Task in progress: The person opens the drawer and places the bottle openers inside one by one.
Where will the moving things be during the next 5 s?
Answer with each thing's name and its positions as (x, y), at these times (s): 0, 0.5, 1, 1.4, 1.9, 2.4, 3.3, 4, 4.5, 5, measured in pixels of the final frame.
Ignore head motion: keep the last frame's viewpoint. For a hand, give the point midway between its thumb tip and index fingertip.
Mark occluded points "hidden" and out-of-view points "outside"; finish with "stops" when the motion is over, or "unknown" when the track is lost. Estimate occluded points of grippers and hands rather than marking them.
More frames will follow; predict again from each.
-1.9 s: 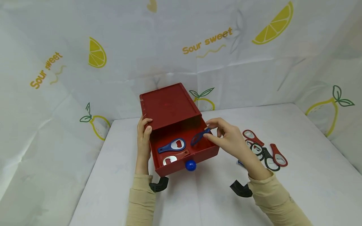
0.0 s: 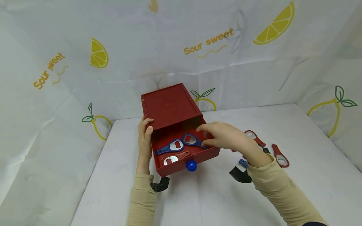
blue bottle opener: (244, 163) (244, 163) (244, 163) (244, 163) (244, 163) (255, 169) (250, 166) (247, 159) (235, 154) (224, 140)
right hand: (204, 139) (206, 135) (222, 131) (237, 135) (250, 146) (248, 160) (247, 164) (245, 154) (245, 148) (241, 130)

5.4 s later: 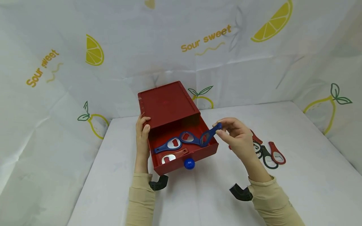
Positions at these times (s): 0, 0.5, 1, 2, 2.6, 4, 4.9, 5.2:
blue bottle opener: (210, 135) (201, 139) (196, 142) (194, 147) stops
right hand: (223, 128) (213, 133) (208, 138) (204, 139) (204, 137) (203, 166) (193, 165) (190, 157)

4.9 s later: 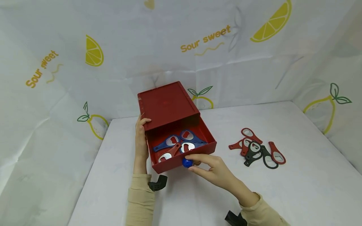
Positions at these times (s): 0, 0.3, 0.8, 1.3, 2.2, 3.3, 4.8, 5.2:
red top drawer with blue knob: (182, 149) (180, 145) (176, 137) (174, 131) stops
red middle drawer with blue knob: hidden hidden (172, 146) (172, 146) (172, 146) (174, 143) (182, 153) (183, 156)
left hand: (150, 122) (149, 123) (149, 123) (153, 124) (154, 125) (159, 126) stops
right hand: (193, 166) (190, 158) (184, 144) (180, 134) (185, 136) (183, 144) (193, 167) (194, 173)

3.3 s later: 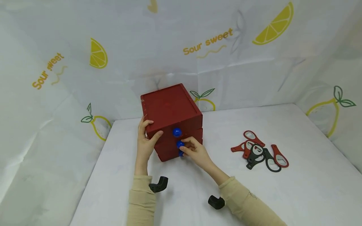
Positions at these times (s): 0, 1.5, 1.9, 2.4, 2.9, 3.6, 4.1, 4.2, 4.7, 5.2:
red middle drawer with blue knob: (176, 144) (184, 154) (185, 157) (186, 159) stops
right hand: (185, 146) (194, 169) (196, 175) (197, 179) (199, 182) (211, 173) (240, 157) (244, 156) (252, 157) (256, 160)

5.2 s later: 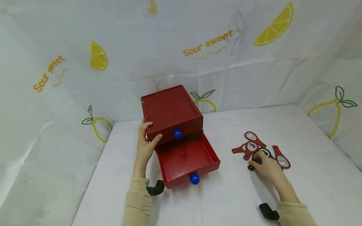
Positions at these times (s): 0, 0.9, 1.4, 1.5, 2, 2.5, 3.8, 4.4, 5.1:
black bottle opener: (261, 155) (256, 148) (246, 144) (243, 143) (218, 144) (194, 155) (177, 164) stops
right hand: (257, 161) (271, 154) (262, 150) (260, 149) (233, 147) (205, 154) (193, 159) (191, 153) (225, 146)

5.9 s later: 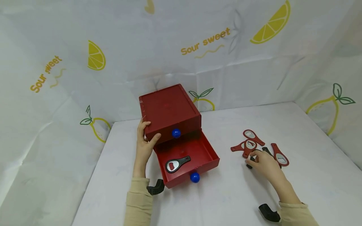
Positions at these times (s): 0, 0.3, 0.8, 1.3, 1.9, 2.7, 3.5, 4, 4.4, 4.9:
black bottle opener: (254, 160) (255, 158) (256, 157) (259, 158) (263, 154) (250, 143) (201, 142) (189, 148) (182, 151) (179, 151)
right hand: (253, 161) (251, 163) (256, 164) (268, 170) (276, 161) (268, 146) (214, 140) (195, 146) stops

